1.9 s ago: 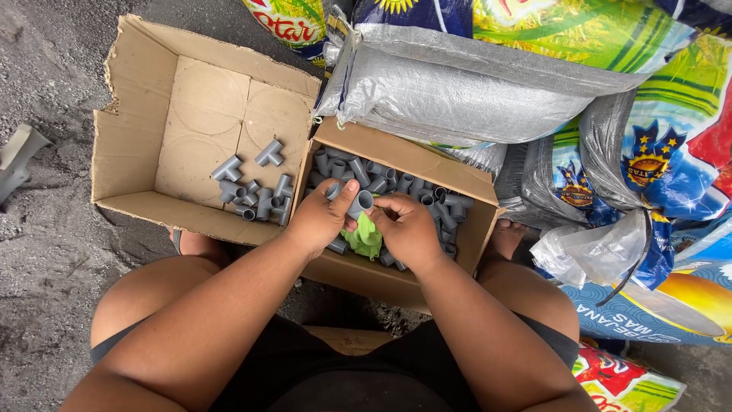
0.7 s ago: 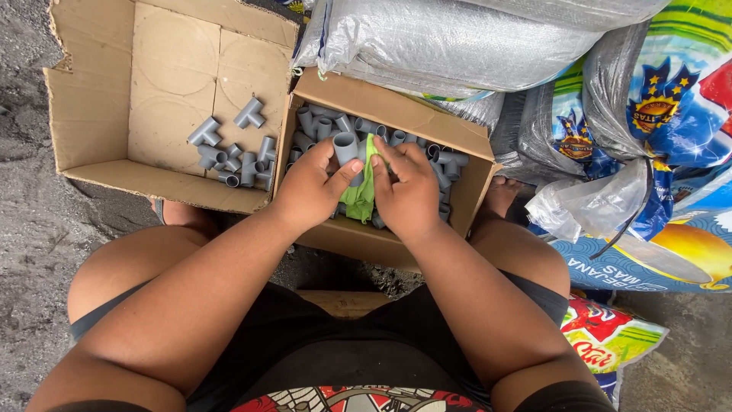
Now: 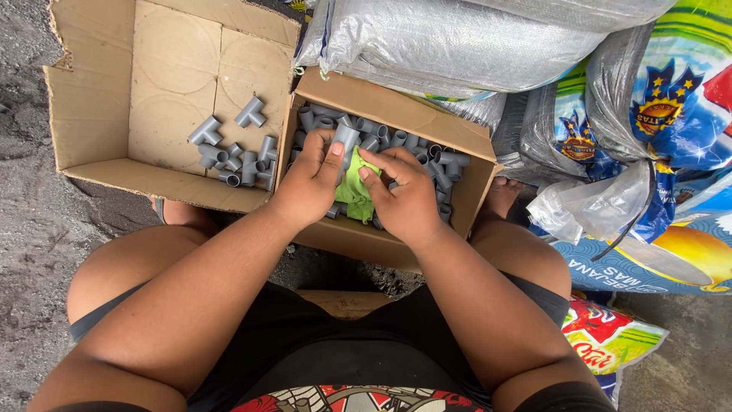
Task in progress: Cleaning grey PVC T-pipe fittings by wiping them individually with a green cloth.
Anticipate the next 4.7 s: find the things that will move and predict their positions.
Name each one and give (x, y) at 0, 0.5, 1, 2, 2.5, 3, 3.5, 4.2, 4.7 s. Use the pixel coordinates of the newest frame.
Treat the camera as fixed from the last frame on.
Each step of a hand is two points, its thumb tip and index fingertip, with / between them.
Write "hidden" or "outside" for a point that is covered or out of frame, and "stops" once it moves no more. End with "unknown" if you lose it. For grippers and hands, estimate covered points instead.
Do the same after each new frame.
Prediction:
grey PVC T-pipe fitting: (344, 144) (357, 159) (348, 173) (357, 169) (355, 173) (352, 159) (357, 151) (376, 166) (379, 184)
green cloth: (357, 188) (366, 182) (358, 197) (364, 202) (362, 202) (363, 193) (354, 183) (366, 199) (376, 219)
left hand: (329, 145)/(339, 143) (341, 147)/(356, 149) (328, 147)/(352, 170) (369, 184)/(363, 145) (368, 184)/(365, 152) (356, 169)/(349, 152) (344, 156)/(347, 158) (365, 173)/(372, 178) (370, 199)/(377, 200)
right hand: (367, 167)/(364, 148) (396, 151)/(394, 138) (369, 168)/(356, 154) (372, 162)/(370, 154) (368, 160)/(376, 154) (372, 167)/(374, 147) (355, 183)/(350, 158) (371, 200)/(369, 176) (391, 215)/(388, 190)

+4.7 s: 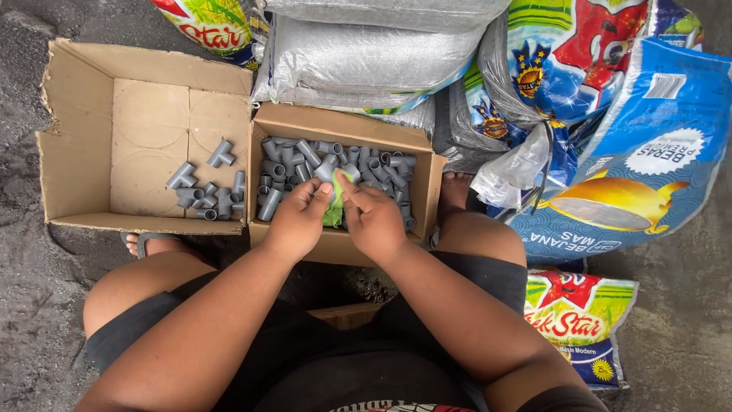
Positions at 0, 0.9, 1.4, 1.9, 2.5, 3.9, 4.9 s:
grey PVC T-pipe fitting: (333, 173) (314, 207) (308, 181) (325, 155) (325, 157) (326, 169) (323, 171)
green cloth: (336, 201) (314, 218) (324, 207) (327, 194) (334, 189) (337, 193) (333, 197)
left hand: (327, 184)/(335, 189) (304, 210)/(314, 209) (313, 191)/(313, 175) (318, 169)/(316, 155) (319, 174)/(316, 156) (325, 184)/(324, 166) (319, 186)/(318, 168)
right hand: (348, 197)/(340, 174) (326, 220)/(319, 210) (331, 187)/(325, 180) (334, 174)/(327, 161) (343, 169)/(335, 155) (345, 178)/(339, 161) (343, 179)/(336, 166)

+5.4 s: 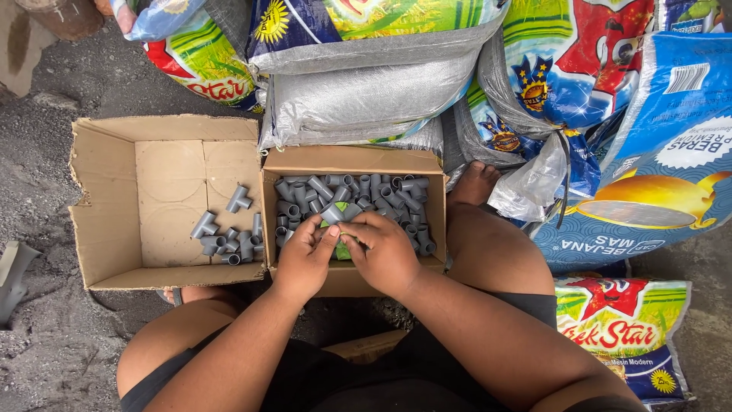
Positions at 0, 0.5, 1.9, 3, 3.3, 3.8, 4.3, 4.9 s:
grey PVC T-pipe fitting: (337, 216) (337, 218) (346, 232) (343, 231) stops
green cloth: (342, 237) (345, 238) (347, 222) stops
left hand: (323, 233)/(324, 214) (331, 234)/(332, 218) (343, 235)/(341, 231) (341, 231)/(340, 228) (338, 231)/(338, 227) (323, 227)/(332, 234) (326, 228)/(334, 235) (325, 229)/(331, 229)
right hand: (345, 235)/(335, 224) (351, 230)/(338, 220) (361, 240)/(356, 234) (361, 233)/(356, 224) (357, 235)/(349, 228) (348, 240)/(341, 229) (344, 248)/(337, 241) (346, 246)/(338, 241)

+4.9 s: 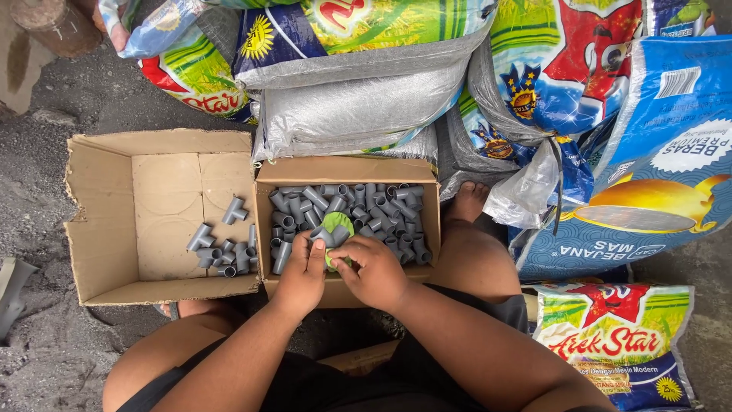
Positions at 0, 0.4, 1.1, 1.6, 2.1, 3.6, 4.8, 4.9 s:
left hand: (315, 240)/(321, 240) (317, 238)/(325, 243) (316, 239)/(327, 237) (313, 240)/(322, 237) (309, 238)/(323, 243) (324, 235)/(326, 215) (321, 242)/(321, 231) (321, 242)/(325, 234)
right hand: (336, 257)/(328, 253) (347, 245)/(339, 240) (332, 265)/(322, 264) (341, 245)/(331, 237) (329, 256)/(323, 246) (349, 229)/(344, 215) (344, 241)/(336, 226) (335, 250)/(326, 238)

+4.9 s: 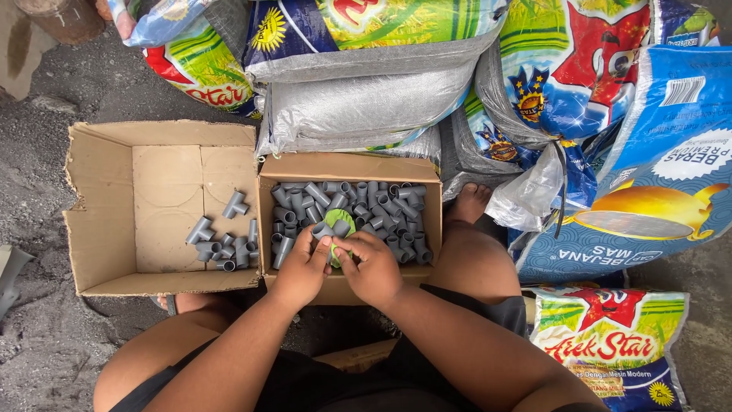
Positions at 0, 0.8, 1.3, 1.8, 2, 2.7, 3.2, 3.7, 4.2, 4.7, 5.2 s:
grey PVC T-pipe fitting: (329, 232) (331, 237) (330, 232) (330, 232) (334, 231) (336, 236) (334, 233) (326, 230) (333, 240) (332, 239) (323, 247)
left hand: (325, 239)/(329, 231) (319, 236)/(334, 240) (331, 237)/(334, 251) (338, 245)/(337, 252) (326, 242)/(335, 258) (323, 237)/(332, 266) (317, 235)/(323, 268) (311, 234)/(330, 262) (320, 237)/(329, 269) (334, 249)/(327, 237) (335, 243)/(329, 243)

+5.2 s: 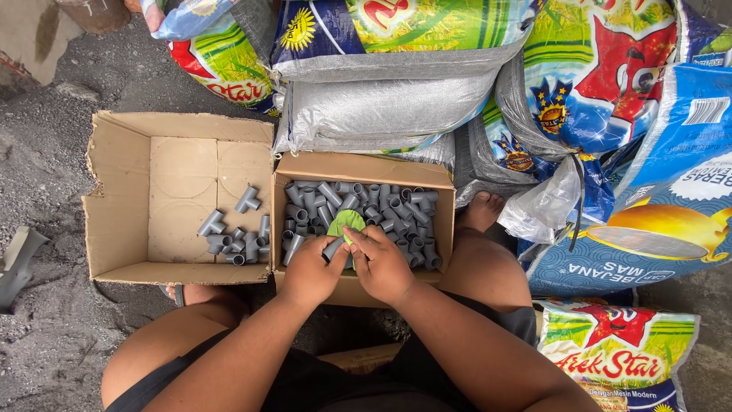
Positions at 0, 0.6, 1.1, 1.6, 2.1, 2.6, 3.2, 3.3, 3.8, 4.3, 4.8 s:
grey PVC T-pipe fitting: (335, 247) (344, 254) (348, 245) (343, 246) (350, 239) (346, 231) (340, 254) (340, 257) (341, 253) (343, 242) (344, 242)
green cloth: (347, 227) (348, 229) (348, 226) (351, 231) (349, 224) (354, 247) (347, 233) (346, 234) (348, 238) (349, 231) (351, 230)
left hand: (347, 243)/(341, 243) (356, 258)/(349, 241) (348, 256)/(341, 238) (349, 256)/(341, 235) (354, 253)/(347, 241) (341, 249)/(347, 232) (328, 259)/(340, 251) (328, 261)/(341, 254) (330, 259)/(347, 251) (358, 250)/(350, 232) (354, 254)/(343, 228)
right hand: (356, 247)/(343, 227) (359, 247)/(353, 239) (358, 251)/(345, 236) (365, 240)/(354, 226) (362, 246)/(348, 229) (370, 239)/(362, 217) (357, 249)/(345, 235) (357, 247)/(346, 233) (355, 247)/(348, 235) (362, 238)/(357, 236) (360, 235)/(353, 229)

